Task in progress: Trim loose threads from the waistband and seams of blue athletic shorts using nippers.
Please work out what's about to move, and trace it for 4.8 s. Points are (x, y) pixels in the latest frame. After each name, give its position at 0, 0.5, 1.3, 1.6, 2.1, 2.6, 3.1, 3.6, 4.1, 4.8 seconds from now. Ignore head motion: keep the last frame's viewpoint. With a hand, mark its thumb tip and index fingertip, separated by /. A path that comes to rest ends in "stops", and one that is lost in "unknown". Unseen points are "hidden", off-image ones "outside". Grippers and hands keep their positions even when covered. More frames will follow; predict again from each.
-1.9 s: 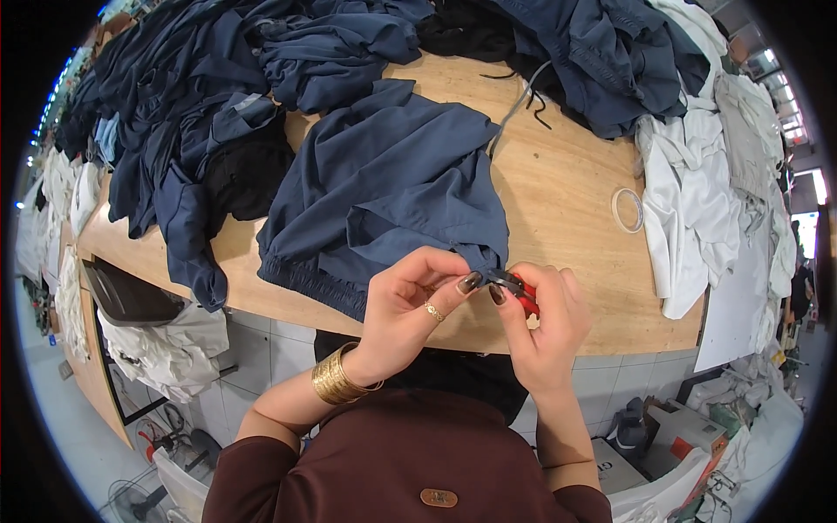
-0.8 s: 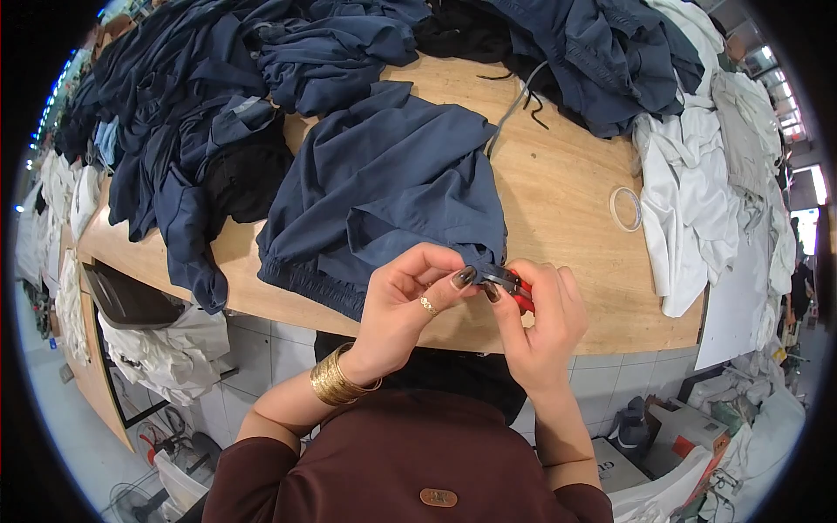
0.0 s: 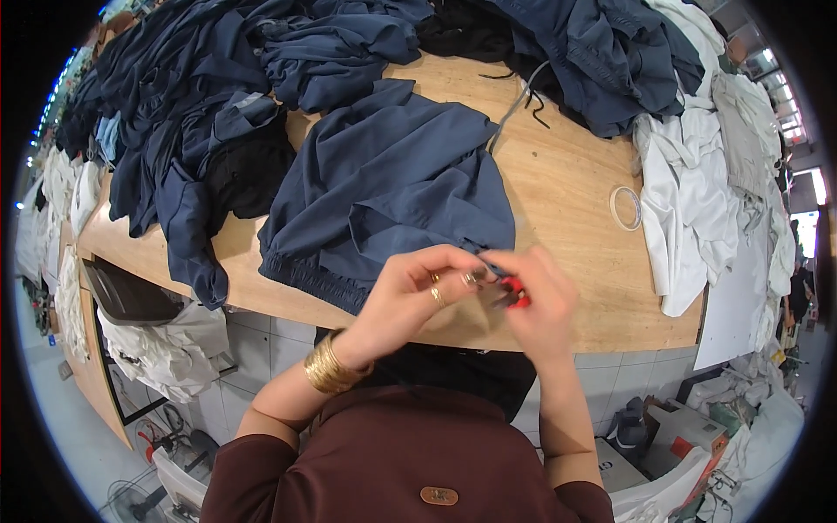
red thread nippers: (514, 293) (589, 259) (553, 297) (565, 271) (542, 280) (541, 279) (551, 276) (549, 267) (533, 275) (512, 318)
left hand: (471, 279)/(482, 272) (469, 267)/(484, 226) (481, 258)/(492, 260) (479, 258)/(488, 259) (477, 260)/(489, 257) (481, 262)/(492, 258) (481, 266)/(495, 263) (454, 255)/(474, 252) (462, 263)/(479, 258) (453, 261)/(467, 252)
right hand: (498, 275)/(492, 255) (548, 246)/(552, 243) (518, 268)/(521, 253) (529, 260)/(554, 248) (515, 275)/(538, 265) (514, 272)/(534, 264) (511, 270)/(530, 249) (512, 267)/(539, 243) (502, 276)/(530, 251) (497, 282)/(507, 294)

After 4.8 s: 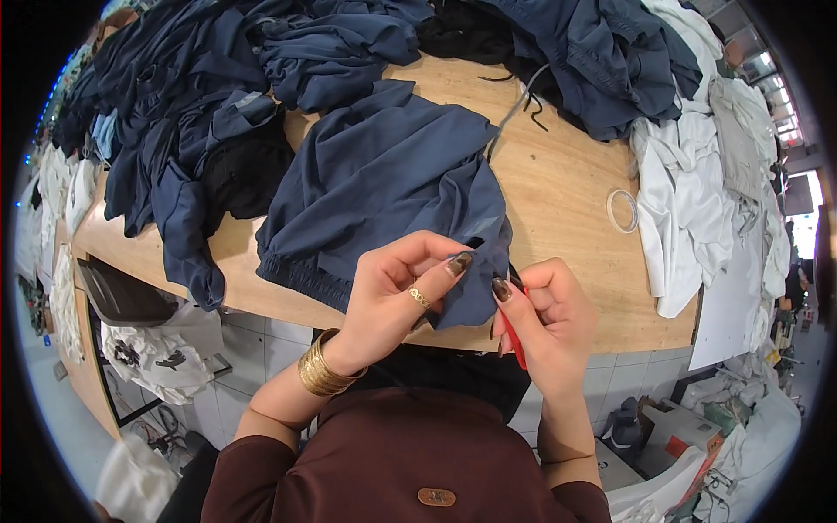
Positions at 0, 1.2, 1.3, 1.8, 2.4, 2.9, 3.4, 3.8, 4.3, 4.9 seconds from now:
red thread nippers: (514, 320) (511, 315) (511, 315) (547, 284) (524, 286) (538, 281) (509, 322) (565, 297) (516, 311) (530, 280)
left hand: (454, 264)/(469, 254) (460, 284)/(473, 266) (461, 284)/(474, 266) (461, 279)/(475, 265) (462, 277)/(476, 266) (463, 279)/(478, 268) (465, 276)/(482, 264) (466, 276)/(478, 269) (469, 276)/(484, 267) (464, 266)/(480, 258)
right hand: (499, 285)/(509, 296) (497, 282)/(500, 288) (498, 281)/(498, 288) (520, 280)/(523, 267) (494, 289)/(516, 261) (496, 281)/(520, 256) (500, 282)/(505, 263) (528, 266)/(533, 245) (501, 275)/(507, 264) (496, 283)/(525, 257)

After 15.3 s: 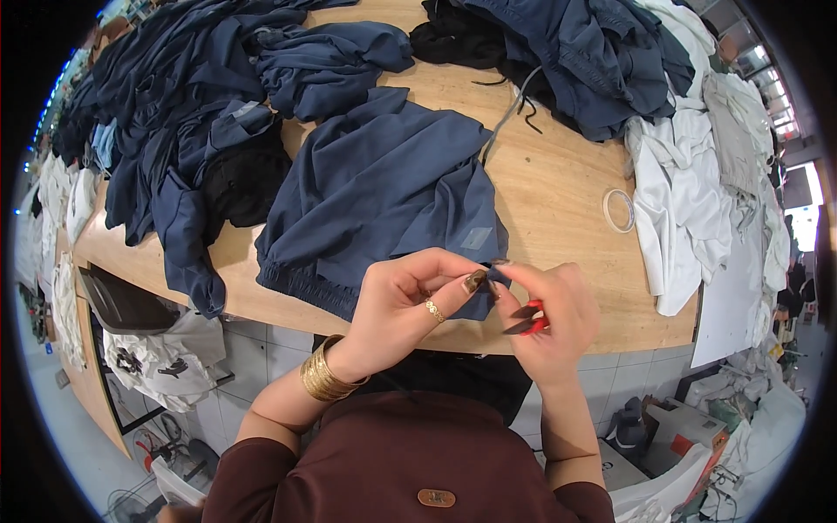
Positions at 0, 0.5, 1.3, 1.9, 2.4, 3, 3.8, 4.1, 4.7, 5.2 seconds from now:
red thread nippers: (528, 319) (549, 282) (523, 292) (539, 284) (537, 305) (565, 279) (528, 287) (520, 291) (546, 293) (525, 310)
left hand: (466, 284)/(478, 269) (466, 285)/(477, 274) (466, 287)/(478, 272) (467, 287)/(480, 274) (464, 282)/(477, 280) (467, 279)/(478, 280) (459, 277)/(474, 274) (459, 271)/(474, 274) (458, 271)/(471, 279) (438, 297)/(445, 288)
right hand: (498, 286)/(509, 268) (505, 280)/(524, 253) (495, 292)/(517, 274) (504, 279)/(527, 263) (495, 289)/(503, 275) (522, 269)/(538, 253) (499, 285)/(516, 272) (494, 291)/(513, 276) (493, 289)/(510, 270) (483, 296)/(500, 283)

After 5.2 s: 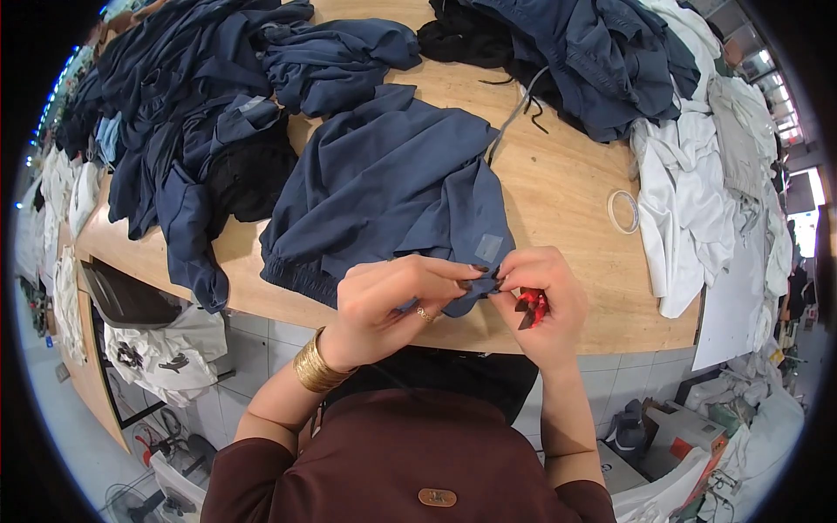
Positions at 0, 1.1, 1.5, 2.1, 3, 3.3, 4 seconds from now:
red thread nippers: (531, 307) (516, 292) (515, 294) (514, 296) (539, 305) stops
left hand: (445, 293)/(452, 284) (428, 304)/(450, 300) (426, 303)/(448, 303) (427, 303)/(449, 306) (444, 297)/(452, 295) (441, 300)/(452, 303) (442, 299)/(457, 297)

